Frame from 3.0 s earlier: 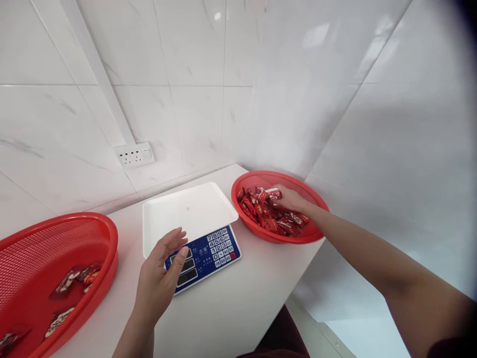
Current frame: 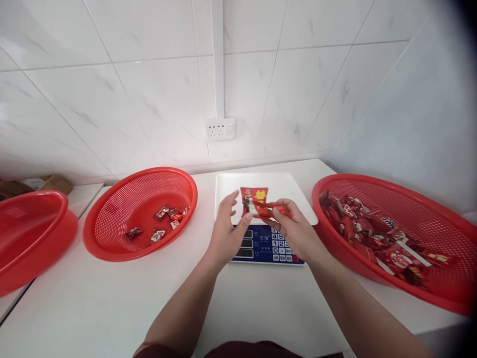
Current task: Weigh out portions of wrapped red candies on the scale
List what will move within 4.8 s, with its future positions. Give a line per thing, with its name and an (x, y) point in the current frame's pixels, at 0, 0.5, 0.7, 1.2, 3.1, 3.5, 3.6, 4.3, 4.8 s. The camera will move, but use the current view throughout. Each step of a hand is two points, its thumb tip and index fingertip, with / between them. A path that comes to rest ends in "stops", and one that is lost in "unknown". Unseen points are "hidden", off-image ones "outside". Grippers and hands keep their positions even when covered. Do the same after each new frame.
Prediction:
red and yellow candy packet: hidden hidden hidden hidden hidden hidden hidden (388, 195) (384, 213)
left hand: (250, 214)/(241, 192) (237, 208)/(230, 190) (238, 208)/(233, 191) (244, 210)/(239, 194) (249, 214)/(243, 197) (250, 215)/(246, 199) (250, 215)/(247, 199) (257, 220)/(256, 206) (261, 224)/(261, 210)
right hand: (274, 208)/(275, 207) (264, 211)/(265, 193) (248, 220)/(248, 203) (249, 224)/(248, 203) unknown

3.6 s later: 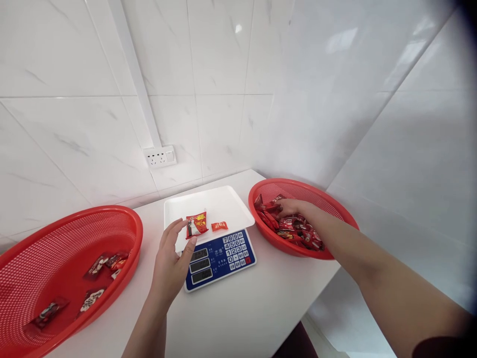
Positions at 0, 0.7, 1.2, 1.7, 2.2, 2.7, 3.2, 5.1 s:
red and yellow candy packet: hidden (288, 191) (288, 204) (256, 244) (228, 261) (217, 244) hidden hidden
small dark red candy packet: hidden hidden hidden (265, 229) (240, 248) (225, 217) stops
left hand: (193, 236)/(189, 221) (201, 239)/(200, 226) (205, 241)/(205, 228) (226, 255)/(224, 234) (222, 256)/(220, 238) (207, 242)/(204, 226) (219, 251)/(218, 236) (222, 258)/(223, 245)

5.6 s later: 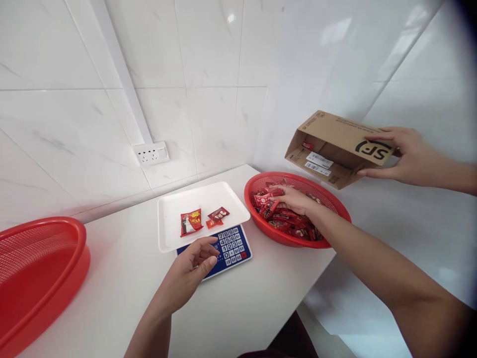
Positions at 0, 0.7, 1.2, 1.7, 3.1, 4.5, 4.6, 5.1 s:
pink floral candy packet: hidden (266, 197) (253, 192) (205, 213) stops
red packet with gold circles: hidden (280, 186) (268, 183) (219, 195) (193, 222) (196, 220) stops
left hand: (216, 254)/(217, 241) (213, 255)/(215, 242) (217, 261)/(220, 245) (219, 270)/(223, 250) (220, 274)/(225, 252) (221, 269)/(225, 252) stops
right hand: (364, 170)/(356, 138) (270, 195)/(272, 188) (259, 190)/(261, 182) (218, 202)/(217, 195) (211, 228)/(204, 213) (287, 207)/(289, 211) (283, 203)/(287, 207) (285, 200)/(281, 193)

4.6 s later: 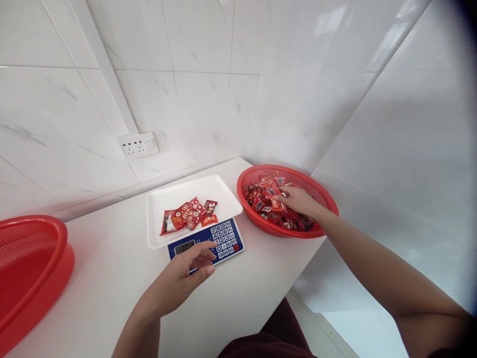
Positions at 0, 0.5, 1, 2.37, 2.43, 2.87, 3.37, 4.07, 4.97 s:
red and yellow candy packet: hidden hidden hidden (288, 194) (289, 193) (288, 189) (279, 198) stops
red packet with round logo: hidden hidden hidden hidden hidden hidden hidden (276, 198) (232, 279)
dark red packet with white lettering: hidden hidden hidden hidden hidden hidden hidden (279, 229) (172, 246)
left hand: (212, 264)/(216, 246) (211, 263)/(215, 245) (212, 264)/(216, 246) (213, 265)/(217, 247) (213, 265)/(217, 247) (212, 265)/(216, 246) (212, 265)/(216, 246) (226, 269)/(225, 241) (180, 246)/(177, 243)
right hand: (274, 196)/(279, 199) (277, 193)/(273, 186) (278, 191)/(274, 185) (284, 190)/(281, 185) (286, 189)/(282, 184) (292, 185)/(294, 172) unknown

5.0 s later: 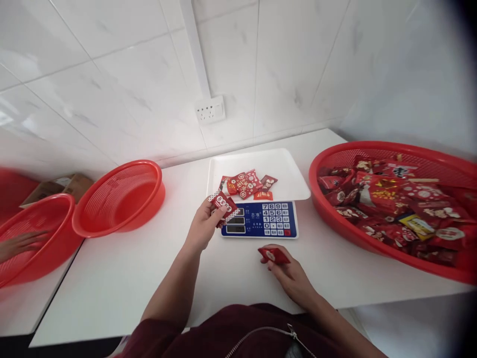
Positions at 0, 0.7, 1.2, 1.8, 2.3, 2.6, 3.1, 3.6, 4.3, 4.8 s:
red and yellow candy packet: (229, 186) (229, 186) (229, 186) (229, 186) (237, 190) (201, 196) (153, 206) stops
small orange-red candy: (263, 196) (263, 196) (263, 196) (263, 196) (263, 196) (263, 196) (263, 196) (256, 191) (247, 184) (245, 174)
red packet with gold circles: (243, 185) (243, 185) (243, 185) (243, 185) (246, 188) (224, 172) (161, 191) stops
red packet with round logo: (274, 256) (274, 251) (284, 252) (279, 251) (278, 249) (277, 250) (274, 250) (273, 252) stops
dark red packet with white lettering: (223, 205) (262, 267) (267, 259) (264, 258) (264, 256) (263, 258) stops
red plastic basket: (121, 198) (121, 198) (121, 198) (151, 198) (159, 195) stops
left hand: (230, 207)/(228, 204) (267, 274)/(268, 253) (199, 213)/(188, 198) (194, 203)/(185, 195) (239, 194)/(248, 181) (214, 176)/(221, 172) (260, 196)/(261, 178) (261, 179)/(266, 176) (243, 181)/(244, 179) (239, 176)/(237, 180)
right hand: (270, 259)/(265, 249) (263, 271)/(258, 244) (267, 261)/(265, 253) (264, 262)/(261, 251) (263, 262)/(262, 250) (263, 264)/(261, 251) (262, 264)/(259, 250) stops

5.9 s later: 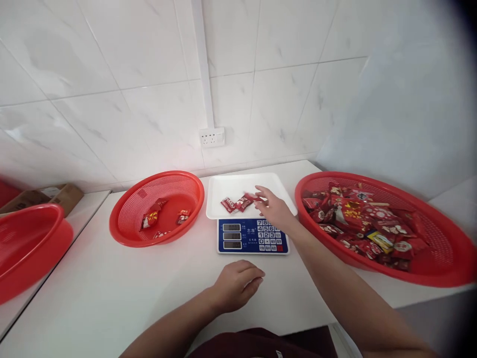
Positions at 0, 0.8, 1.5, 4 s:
red and yellow candy packet: (350, 212) (349, 209) (245, 184) (235, 188)
red packet with round logo: (258, 200) (246, 208) (246, 208) hidden
right hand: (256, 200)/(255, 187) (355, 207)/(354, 198) (263, 187)/(262, 178) (374, 207)/(390, 183)

